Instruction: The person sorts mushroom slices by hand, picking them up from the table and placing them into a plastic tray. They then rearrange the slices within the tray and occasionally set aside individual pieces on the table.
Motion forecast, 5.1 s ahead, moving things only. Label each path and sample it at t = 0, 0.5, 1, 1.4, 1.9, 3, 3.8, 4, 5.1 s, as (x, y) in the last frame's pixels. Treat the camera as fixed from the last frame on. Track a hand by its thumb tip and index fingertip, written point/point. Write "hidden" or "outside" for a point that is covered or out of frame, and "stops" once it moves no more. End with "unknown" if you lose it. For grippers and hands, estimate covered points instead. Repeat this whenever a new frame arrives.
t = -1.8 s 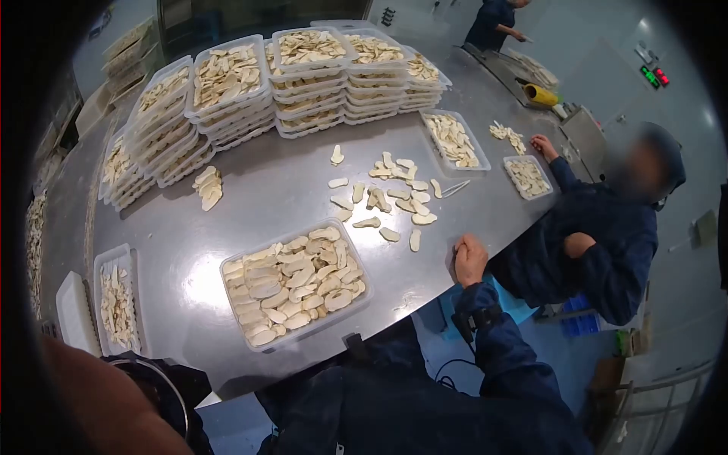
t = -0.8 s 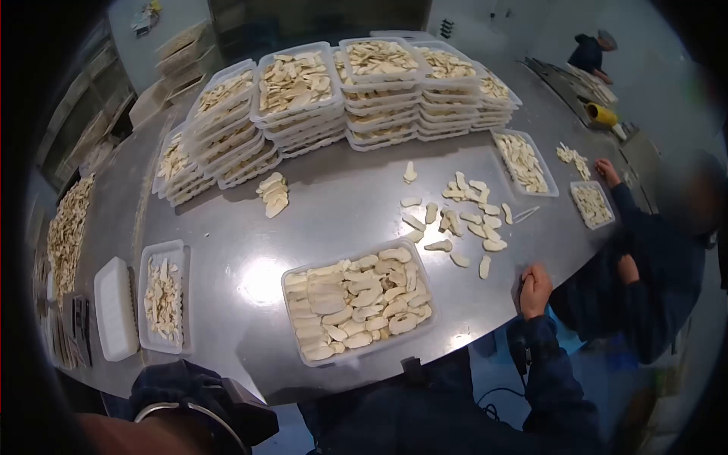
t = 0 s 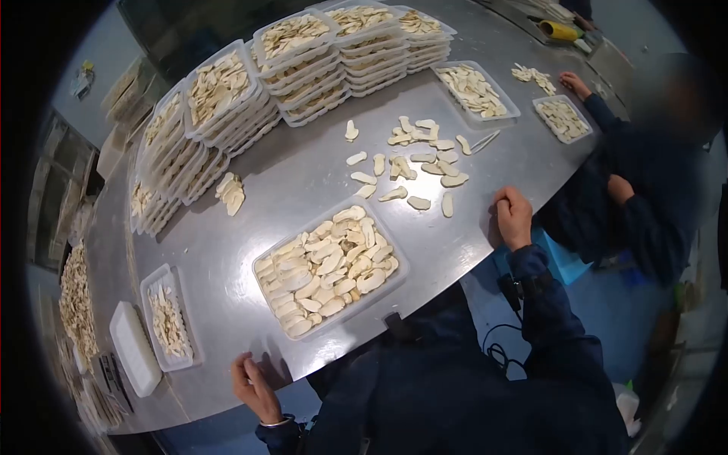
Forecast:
pale curved mushroom slice: (421, 135) (426, 160) (431, 190) (436, 218) (432, 226) stops
broad cream mushroom slice: (454, 180) (454, 180) (454, 180) (454, 180) (454, 180) (456, 197) stops
left hand: (249, 361)/(252, 356) (266, 351)/(266, 349) stops
right hand: (502, 199)/(499, 200) (404, 125)/(418, 120) (411, 125)/(418, 119) (440, 221)/(443, 211) (444, 231)/(440, 217) (471, 182)/(476, 172) (462, 141)/(451, 129) (450, 132)/(438, 127) (461, 138)/(460, 135)

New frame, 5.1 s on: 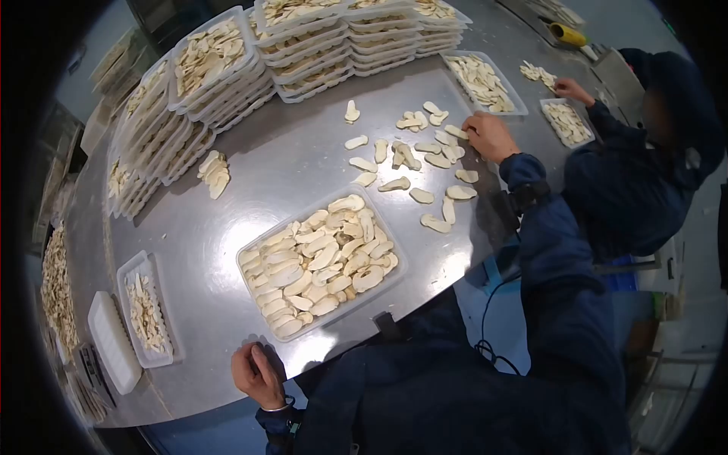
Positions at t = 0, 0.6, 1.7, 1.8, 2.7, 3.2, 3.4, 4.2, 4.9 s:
yellowish mushroom slice: (456, 132) (455, 129) (286, 284) (286, 284) (282, 289) stops
right hand: (469, 131)/(468, 128) (467, 135)/(470, 130) (303, 286)/(293, 280) (304, 286)/(294, 280) (481, 159)/(479, 154) (483, 166)/(489, 164) (488, 153)/(487, 152) (392, 224)/(395, 223) (413, 156)/(424, 149)

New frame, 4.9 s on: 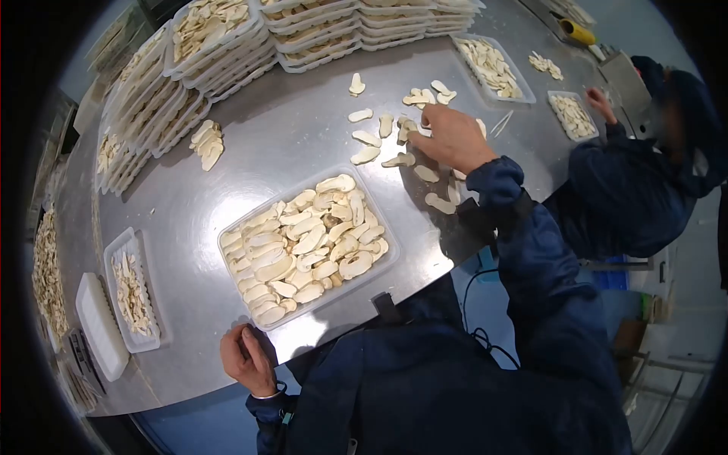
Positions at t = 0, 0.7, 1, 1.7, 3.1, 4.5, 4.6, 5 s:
grey-brown mushroom slice: (406, 129) (398, 128) (394, 125) (292, 278) (269, 267) hidden hidden hidden
long beige mushroom slice: (414, 139) (414, 139) (414, 139) (414, 139) (414, 139) (425, 150) (402, 163) (284, 289)
right hand: (419, 133)/(431, 127) (438, 120)/(438, 115) (404, 132)/(411, 122) (307, 282)/(299, 275) (474, 150)/(473, 149) (430, 156)/(435, 147) (418, 163)/(422, 150) (307, 293)/(292, 283)

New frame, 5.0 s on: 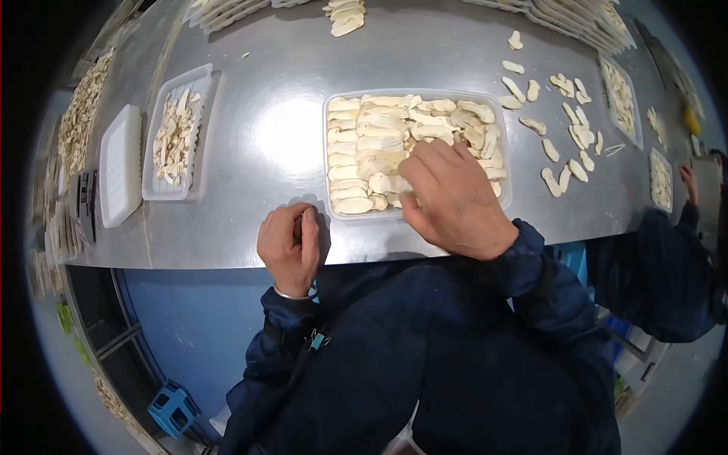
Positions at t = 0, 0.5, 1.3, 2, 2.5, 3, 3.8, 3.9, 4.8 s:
broad cream mushroom slice: (578, 169) (578, 169) (581, 171) (421, 201) (386, 195) stops
right hand: (416, 197)/(412, 178) (404, 191)/(401, 173) (587, 183)/(591, 171) (441, 216)/(446, 191) (409, 208)/(409, 187) (520, 166)/(524, 154) (569, 178)/(577, 181) (582, 174)/(588, 176) (604, 149)/(604, 136)

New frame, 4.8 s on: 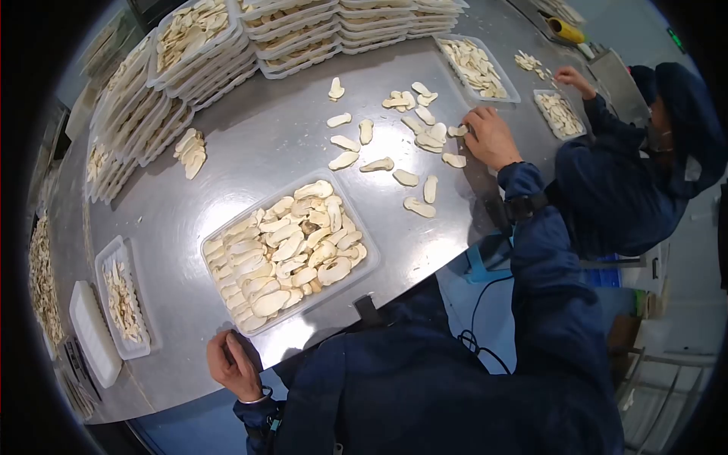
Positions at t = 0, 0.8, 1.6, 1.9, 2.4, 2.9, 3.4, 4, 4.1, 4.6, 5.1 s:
broad cream mushroom slice: (271, 303) (271, 303) (271, 303) (271, 303) (271, 303) (271, 303) (271, 303) (285, 331) stops
slender curved mushroom slice: (457, 131) (434, 145) (283, 287) (282, 288) (280, 289) (281, 291) (280, 292) (307, 328) (310, 330) (261, 299) (261, 295)
left hand: (227, 336)/(229, 334) (228, 337)/(229, 335) (201, 348)/(246, 368) (197, 342)/(243, 367) (206, 343)/(249, 359) (208, 341)/(250, 358) (203, 337)/(247, 360) (226, 374)/(270, 390) (238, 368)/(277, 386) (239, 362)/(269, 381) (235, 363)/(266, 382)
right hand: (471, 133)/(465, 121) (440, 155)/(444, 145) (295, 293)/(283, 296) (295, 294)/(282, 295) (287, 296)/(282, 298) (291, 299)/(283, 299) (283, 299)/(281, 299) (317, 340)/(312, 335) (320, 340)/(317, 338) (286, 313)/(276, 304) (281, 303)/(274, 296)

